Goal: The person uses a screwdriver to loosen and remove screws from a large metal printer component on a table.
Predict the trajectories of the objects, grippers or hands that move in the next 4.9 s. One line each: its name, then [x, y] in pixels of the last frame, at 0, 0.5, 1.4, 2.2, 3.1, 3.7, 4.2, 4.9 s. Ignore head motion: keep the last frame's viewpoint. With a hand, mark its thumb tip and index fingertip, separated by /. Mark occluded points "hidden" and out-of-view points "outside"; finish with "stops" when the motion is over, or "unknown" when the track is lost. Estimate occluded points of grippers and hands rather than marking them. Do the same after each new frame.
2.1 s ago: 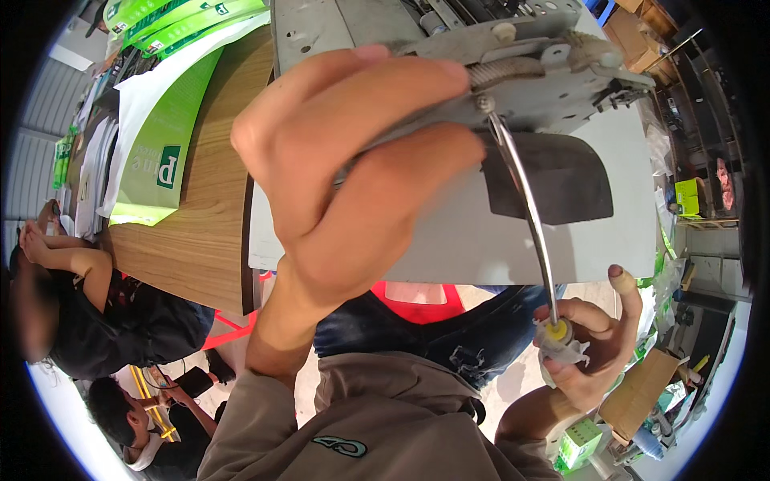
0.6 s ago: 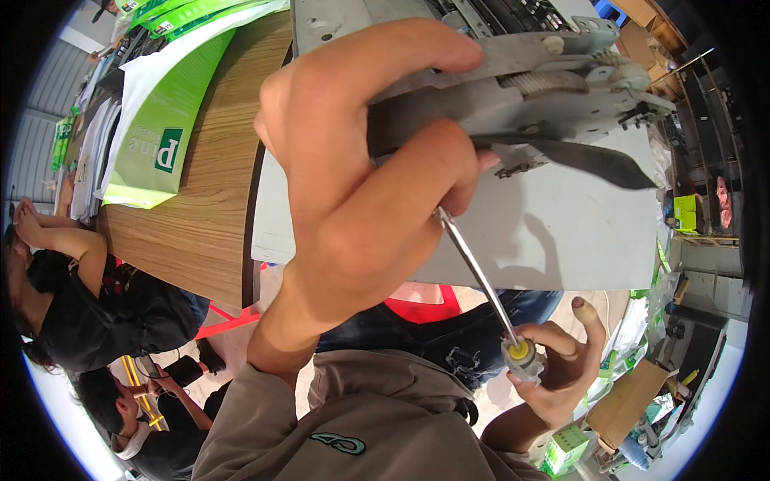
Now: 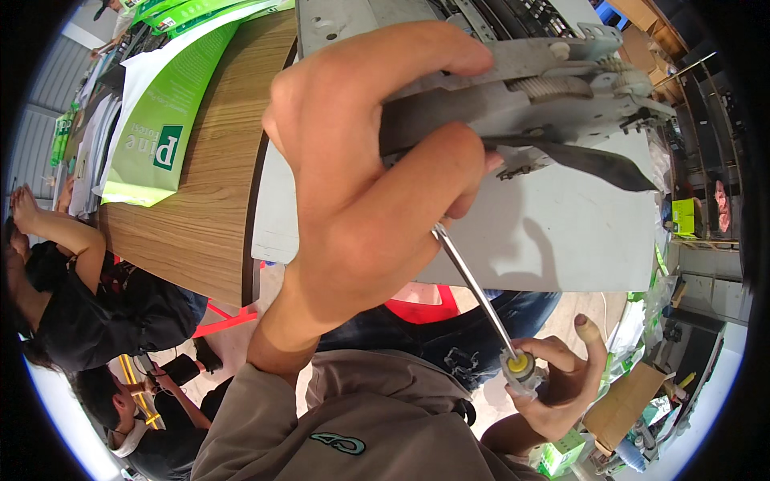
screwdriver with yellow and grey handle: [510, 349] [513, 361] [515, 359] [511, 359] [517, 359] [517, 359] [520, 366] [526, 361]
small silver screw: [434, 231] [448, 221] [448, 224] [440, 232] [436, 236] [436, 243] [424, 268] hidden
left hand: [480, 173]/[431, 191] [473, 169]/[437, 191] [473, 170]/[435, 187] [479, 175]/[437, 193] [471, 167]/[422, 191] [453, 183]/[417, 197] [455, 185]/[410, 200] [468, 190]/[446, 212]
right hand: [508, 389]/[582, 310] [509, 396]/[590, 318] [509, 396]/[589, 319] [505, 395]/[587, 318] [513, 393]/[591, 311] [510, 388]/[597, 309] [509, 388]/[599, 315] [519, 390]/[611, 308]

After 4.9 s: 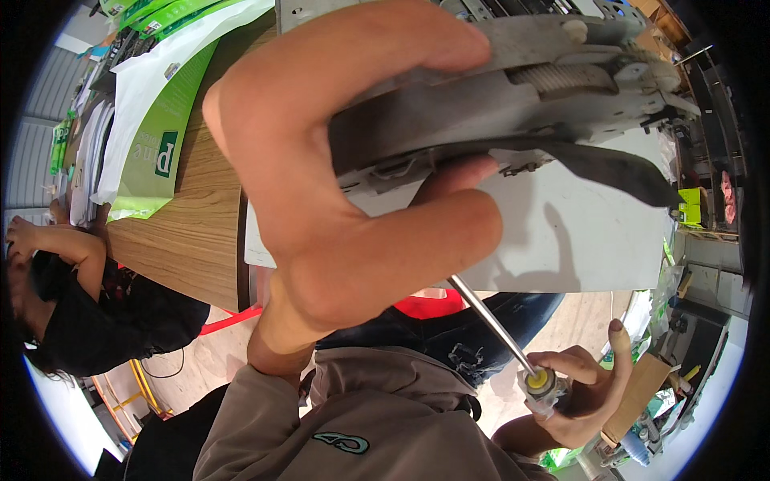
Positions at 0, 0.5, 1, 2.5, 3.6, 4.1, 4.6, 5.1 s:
grey metal printer assembly: [499, 60] [504, 60] [487, 89] [459, 64] [398, 42] [475, 30] [472, 18] [473, 14]
screwdriver with yellow and grey handle: [529, 368] [531, 365] [551, 318] [562, 371] [493, 300] [683, 235] [639, 68] [648, 82]
left hand: [465, 194]/[438, 222] [464, 196]/[450, 220] [462, 176]/[457, 206] [454, 134]/[415, 162] [344, 91]/[315, 114] [395, 153]/[410, 183] [396, 174]/[420, 203] [430, 174]/[442, 203]
right hand: [521, 397]/[619, 314] [525, 392]/[619, 308] [551, 358]/[605, 280] [563, 392]/[599, 352] [497, 303]/[494, 286] [680, 262]/[706, 223] [657, 99]/[648, 65] [667, 110]/[662, 68]

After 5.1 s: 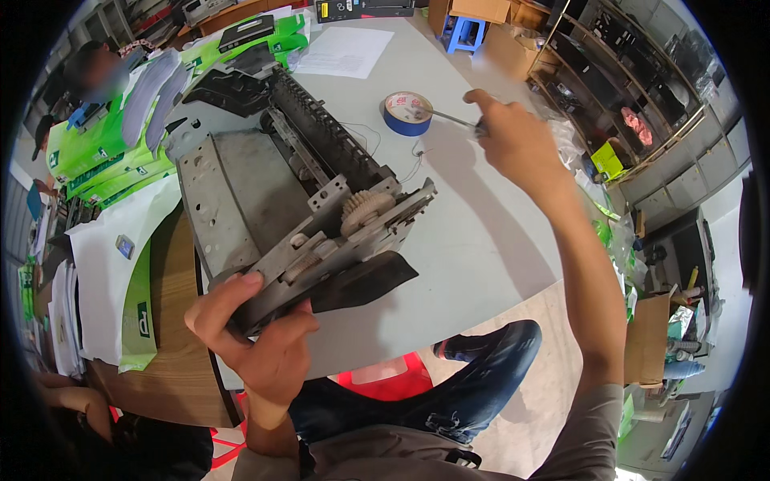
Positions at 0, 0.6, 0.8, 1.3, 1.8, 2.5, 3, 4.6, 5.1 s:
grey metal printer assembly: [289, 198] [264, 220] [262, 232] [269, 246] [264, 259] [281, 256] [281, 256] [276, 262] [279, 255]
screwdriver with yellow and grey handle: [472, 125] [582, 304] [547, 361] [506, 357] [481, 363] [480, 375] [486, 381] [431, 389] [430, 387]
small silver screw: hidden [438, 220] [406, 334] [370, 318] [350, 318] [351, 321] [353, 334] hidden [347, 291]
left hand: [304, 308]/[311, 325] [295, 303]/[310, 292] [297, 310]/[307, 299] [319, 336]/[311, 302] [331, 346]/[319, 285] [321, 345]/[314, 313] [338, 336]/[319, 339] [334, 351]/[312, 319] [325, 349]/[294, 317]
right hand: [498, 136]/[481, 103] [593, 348]/[637, 261] [559, 388]/[612, 304] [515, 389]/[546, 307] [494, 394]/[521, 314] [490, 402]/[528, 323] [500, 410]/[537, 336] [438, 418]/[459, 361] [435, 414]/[461, 364]

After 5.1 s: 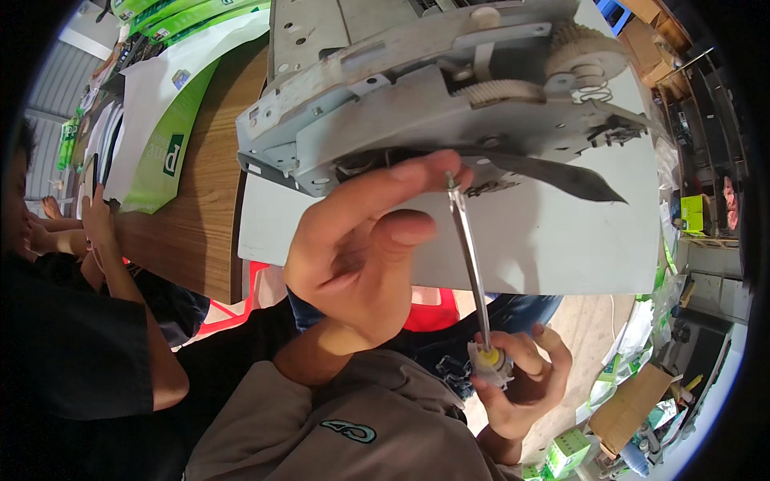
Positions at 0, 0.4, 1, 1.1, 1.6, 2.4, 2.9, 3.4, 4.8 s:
grey metal printer assembly: [409, 66] [410, 54] [406, 62] [409, 61] [416, 60] [401, 65] [436, 81] [409, 82] [404, 79]
screwdriver with yellow and grey handle: [486, 343] [634, 258] [647, 152] [647, 139] [652, 145] [670, 155] [660, 146] [659, 156] [653, 161]
small silver screw: [450, 180] [500, 139] [500, 139] [500, 139] [500, 139] [493, 134] [500, 117] [507, 99] [492, 117]
left hand: [421, 240]/[395, 167] [426, 213]/[411, 181] [458, 214]/[453, 194] [464, 215]/[457, 196] [413, 231]/[353, 205] [409, 224]/[298, 166] [397, 218]/[295, 158] [317, 181]/[271, 166] [321, 184]/[231, 128]
right hand: [472, 376]/[535, 332] [611, 288]/[667, 251] [596, 149]/[655, 133] [592, 148]/[652, 128] [591, 141]/[655, 121] [614, 138]/[675, 120] [614, 117]/[651, 104] [618, 132]/[616, 123] [601, 135]/[617, 119]

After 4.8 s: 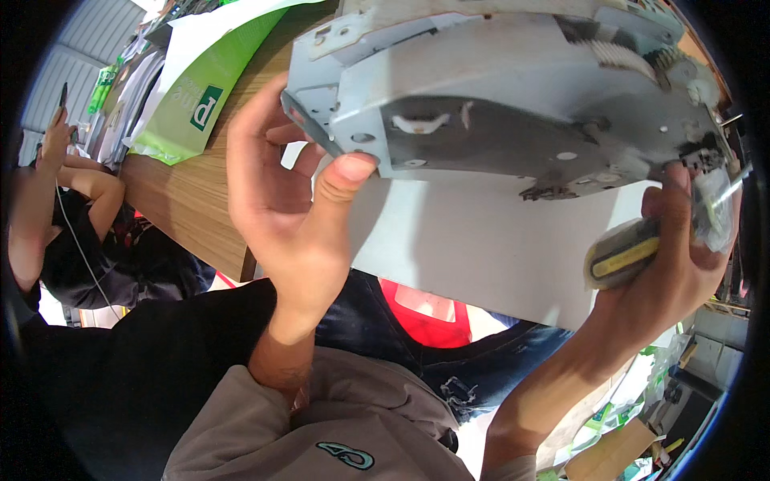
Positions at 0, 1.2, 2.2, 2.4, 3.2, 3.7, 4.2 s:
grey metal printer assembly: [493, 66] [489, 74] [517, 54] [540, 43] [521, 20] [513, 13] [510, 13]
screwdriver with yellow and grey handle: [712, 209] [712, 216] [731, 209] [732, 201] [724, 212] [729, 211] [721, 199]
left hand: [385, 159]/[284, 75] [391, 164]/[287, 74] [399, 163]/[294, 79] [393, 166]/[288, 85] [399, 173]/[303, 90] [397, 177]/[308, 94] [389, 168]/[300, 94]
right hand: [672, 173]/[685, 161] [687, 168]/[684, 162] [684, 156]/[723, 149] [678, 158]/[726, 150] [667, 166]/[727, 165] [674, 163]/[731, 167] [667, 152]/[726, 153]

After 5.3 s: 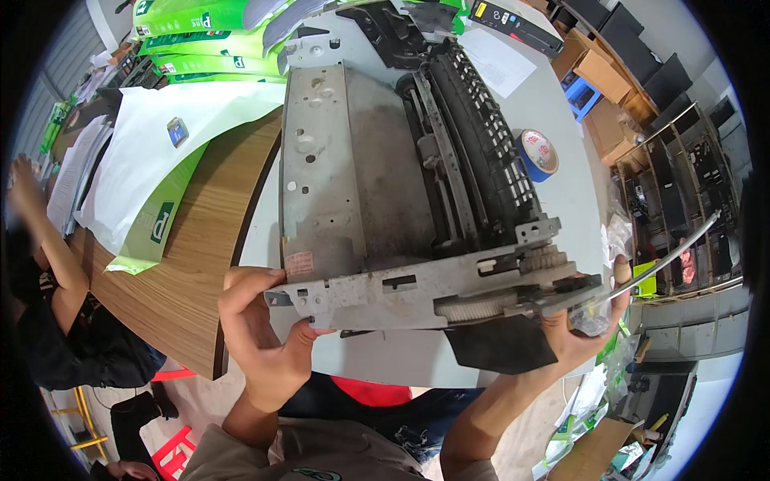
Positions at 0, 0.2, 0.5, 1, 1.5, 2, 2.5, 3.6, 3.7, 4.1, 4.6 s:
grey metal printer assembly: [403, 192] [392, 200] [394, 235] [395, 240] [404, 232] [417, 242] [430, 241] [441, 227] [445, 226] [434, 262] [431, 244]
screwdriver with yellow and grey handle: [600, 303] [603, 297] [614, 297] [613, 298] [611, 305] [608, 297] [594, 286] [584, 279] [582, 276] [534, 311] [536, 307]
left hand: [324, 315]/[269, 273] [322, 318]/[266, 274] [341, 321]/[262, 264] [345, 325]/[264, 260] [368, 321]/[303, 295] [362, 301]/[320, 299] [367, 314]/[337, 302] [367, 307]/[304, 251] [369, 307]/[312, 250] [383, 307]/[325, 240] [380, 294]/[369, 237]
right hand: [555, 285]/[621, 259] [560, 282]/[623, 252] [567, 277]/[624, 254] [581, 278]/[602, 259] [564, 286]/[624, 256] [577, 281]/[577, 271] [558, 268]/[590, 248] [546, 260]/[586, 236] [546, 258]/[581, 232] [556, 254]/[568, 237] [553, 254]/[563, 230]

